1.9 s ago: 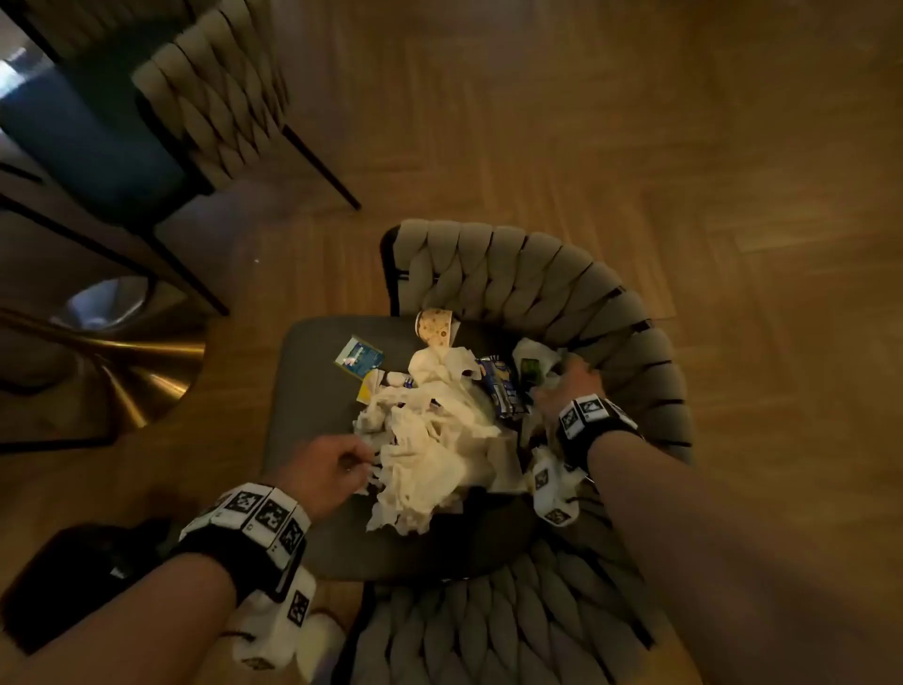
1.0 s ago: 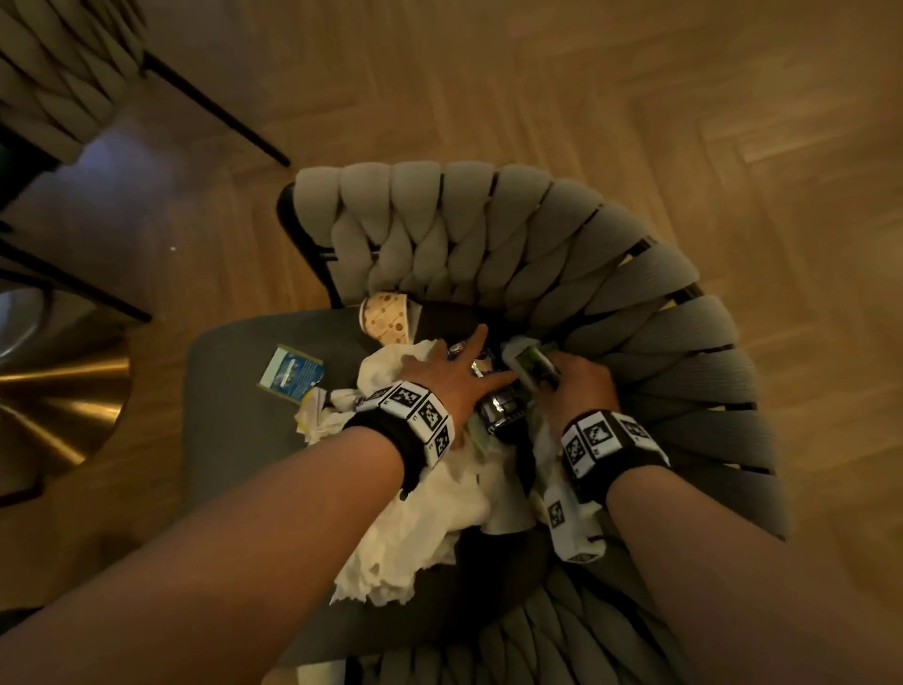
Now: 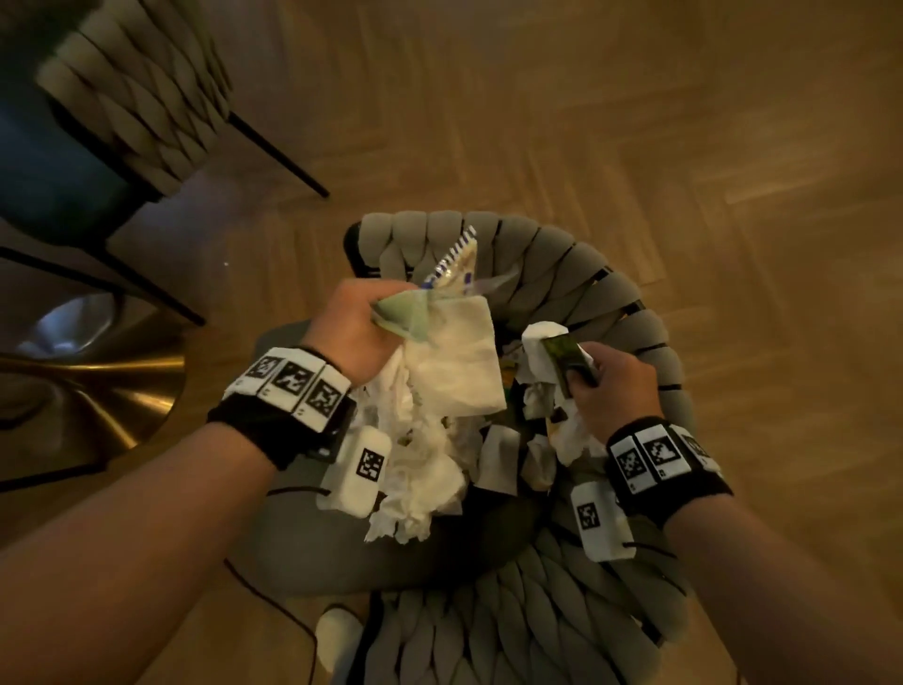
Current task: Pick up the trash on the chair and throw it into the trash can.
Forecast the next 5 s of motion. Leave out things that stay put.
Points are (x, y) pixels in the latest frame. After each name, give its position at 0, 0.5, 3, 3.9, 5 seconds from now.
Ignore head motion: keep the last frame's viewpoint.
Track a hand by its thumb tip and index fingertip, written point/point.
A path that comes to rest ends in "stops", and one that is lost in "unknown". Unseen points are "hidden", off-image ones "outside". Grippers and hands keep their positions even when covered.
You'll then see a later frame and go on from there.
dark green wrapper with tissue: (559, 356) (443, 367) hidden hidden hidden
striped snack bag with white napkin: (444, 328) (27, 454) outside (35, 640) (19, 658)
left hand: (425, 329)/(440, 319) outside outside (57, 664)/(57, 644) outside/(34, 684)
right hand: (573, 373)/(562, 359) (459, 394)/(446, 370) outside (54, 631)/(52, 622) (66, 636)/(55, 630)

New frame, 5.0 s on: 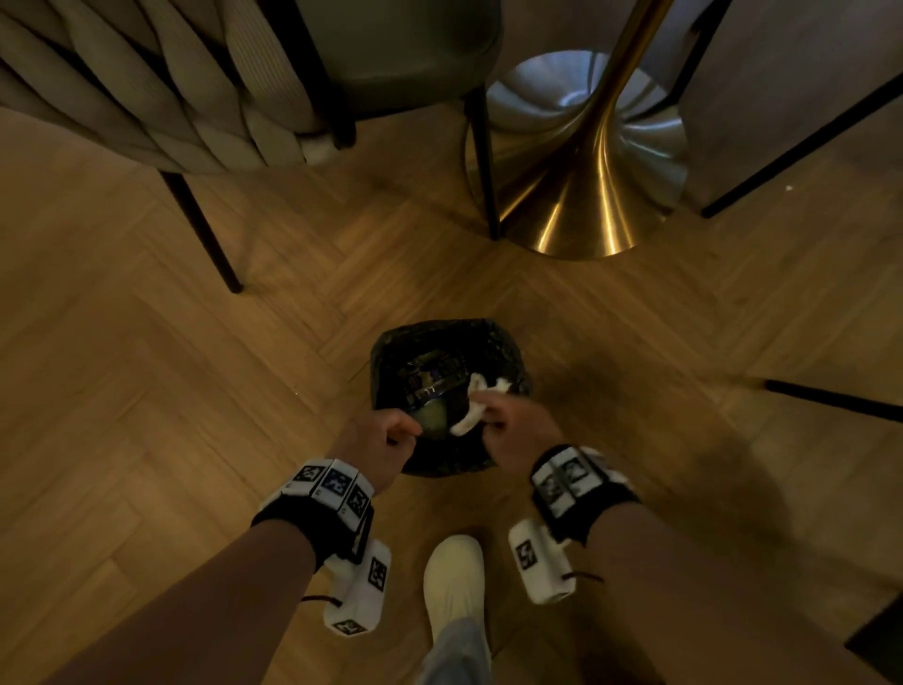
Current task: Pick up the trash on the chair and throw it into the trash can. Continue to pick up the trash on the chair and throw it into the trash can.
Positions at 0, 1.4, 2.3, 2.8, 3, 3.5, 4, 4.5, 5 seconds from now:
yellow sachet: hidden outside outside outside outside outside outside (815, 598) (433, 391)
orange-green wrapper with tissue: hidden outside outside outside outside outside outside hidden (551, 465)
left hand: (411, 435)/(423, 430) outside outside outside outside outside outside (837, 627)/(731, 549) (437, 407)/(396, 389)
right hand: (490, 424)/(468, 394) outside outside outside outside outside outside outside (545, 466)/(545, 455)

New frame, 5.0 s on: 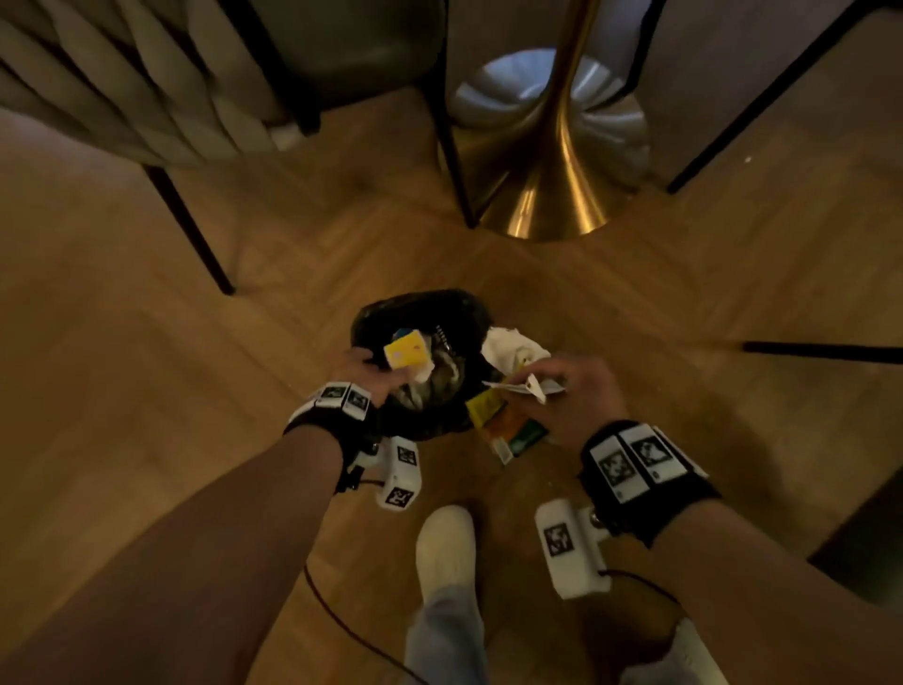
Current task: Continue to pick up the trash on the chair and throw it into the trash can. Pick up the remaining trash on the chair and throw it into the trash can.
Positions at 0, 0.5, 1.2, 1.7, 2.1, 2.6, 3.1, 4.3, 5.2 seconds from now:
orange-green wrapper with tissue: (511, 395) (416, 362) hidden hidden hidden hidden hidden hidden hidden
patterned paper cup: outside outside outside outside outside outside outside (439, 462) hidden
crushed white paper cup: outside outside outside outside outside outside hidden (500, 433) hidden
left hand: (412, 367)/(376, 357) (337, 459)/(335, 439) outside outside outside outside outside outside outside
right hand: (508, 400)/(508, 391) (416, 385)/(422, 343) outside outside outside outside outside outside outside

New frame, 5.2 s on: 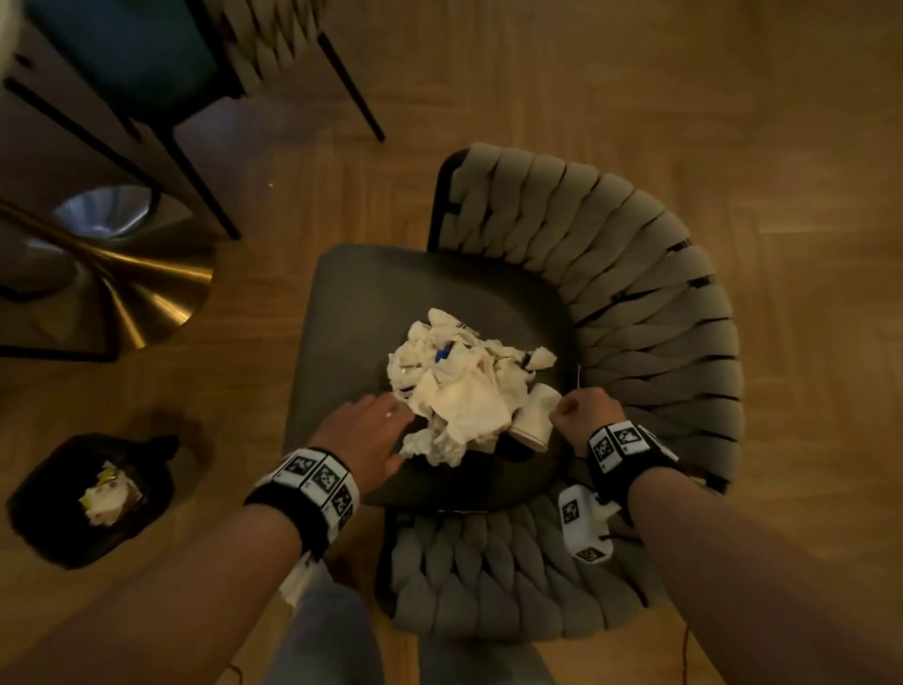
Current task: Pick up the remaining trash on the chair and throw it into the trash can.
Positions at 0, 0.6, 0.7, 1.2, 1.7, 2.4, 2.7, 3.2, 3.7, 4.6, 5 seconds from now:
large tissue wad with orange wrapper: (468, 398) (481, 400) (483, 397) (483, 387) (491, 362) (62, 446) (46, 524) (100, 498) (108, 493) stops
white paper cup: (535, 417) (535, 417) (535, 411) (548, 409) (584, 353) (177, 354) (80, 467) (104, 477) (84, 496) (61, 508) (61, 508)
left hand: (410, 454)/(414, 413) (468, 430)/(485, 377) (465, 416)/(483, 377) (465, 396)/(476, 361) (465, 384)/(470, 339) outside outside (36, 528)/(9, 515) (30, 669)/(25, 661) (168, 573)/(175, 558) (390, 489)/(395, 470)
right hand: (547, 416)/(555, 417) (513, 411)/(567, 386) (514, 415)/(560, 391) (517, 414)/(566, 395) (553, 360)/(598, 328) (140, 400)/(170, 313) (26, 514)/(70, 435) (47, 519)/(89, 455) (34, 537)/(52, 478) (337, 401)/(343, 389) (518, 426)/(518, 406)

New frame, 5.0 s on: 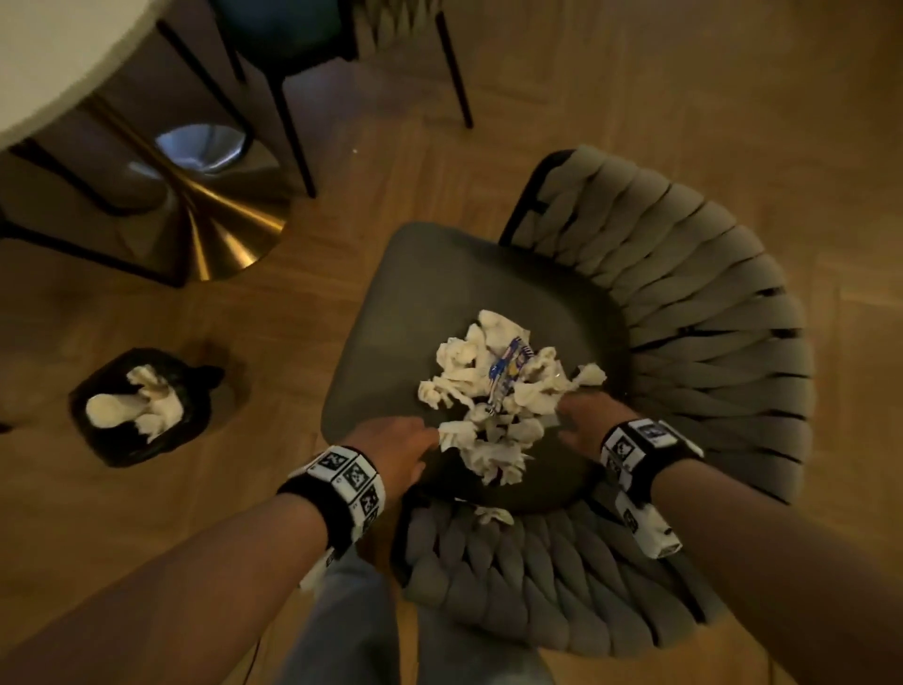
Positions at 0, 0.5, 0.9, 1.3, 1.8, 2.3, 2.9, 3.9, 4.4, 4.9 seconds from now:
crumpled tissue with blue wrapper: (501, 356) (482, 342) (482, 334) (519, 329) (521, 311) (567, 251) (232, 301) (133, 391) (137, 391) (140, 391)
crumpled white tissue wad: (491, 443) (491, 443) (500, 438) (504, 425) (514, 395) (478, 321) (56, 426) (42, 553) (94, 406) (139, 411)
left hand: (425, 463)/(433, 447) (462, 473)/(477, 452) (462, 481)/(511, 438) (490, 460)/(543, 421) (509, 410)/(530, 386) (479, 337)/(497, 296) (43, 454)/(18, 396) (1, 560)/(9, 543) (57, 424)/(56, 404) (114, 431)/(114, 413)
right hand: (559, 434)/(562, 415) (513, 394)/(444, 351) (512, 353)/(487, 320) (542, 352)/(534, 320) (539, 332)/(541, 316) (578, 273)/(587, 256) (221, 335)/(218, 319) (89, 427)/(105, 386) (186, 404)/(183, 406) (208, 432)/(207, 433)

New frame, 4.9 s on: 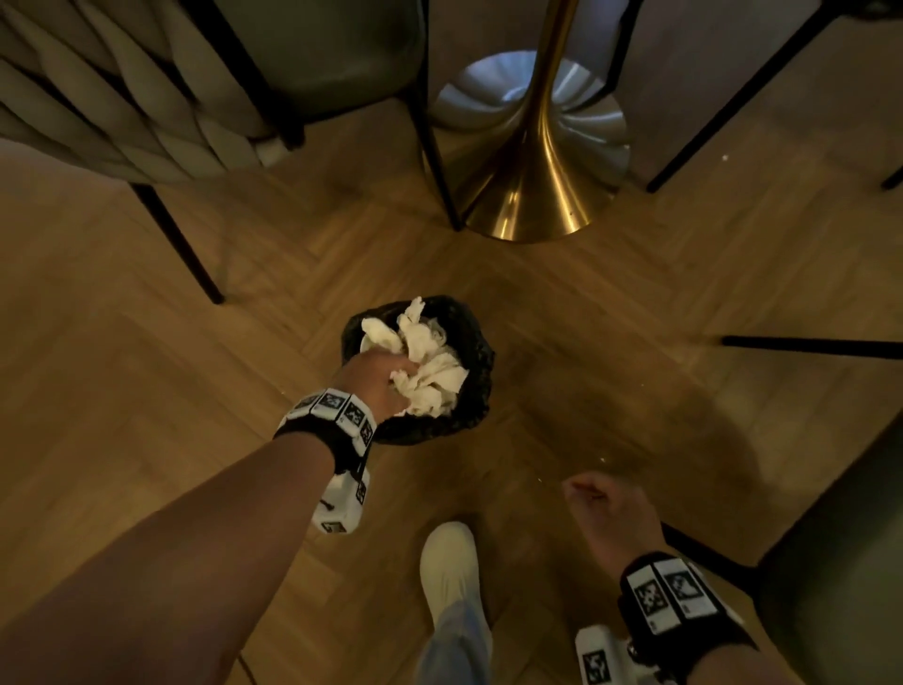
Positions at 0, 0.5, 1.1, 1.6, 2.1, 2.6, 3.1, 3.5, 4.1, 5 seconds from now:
small tissue scraps: outside outside outside outside outside outside outside outside outside (326, 459)
white sachets: outside outside outside outside outside outside outside outside outside (424, 361)
left hand: (411, 404)/(416, 377) (487, 658)/(533, 684) outside outside outside outside outside outside outside (316, 474)/(322, 456)
right hand: (567, 489)/(560, 488) outside/(859, 633) outside outside outside outside outside outside outside (395, 376)/(429, 345)

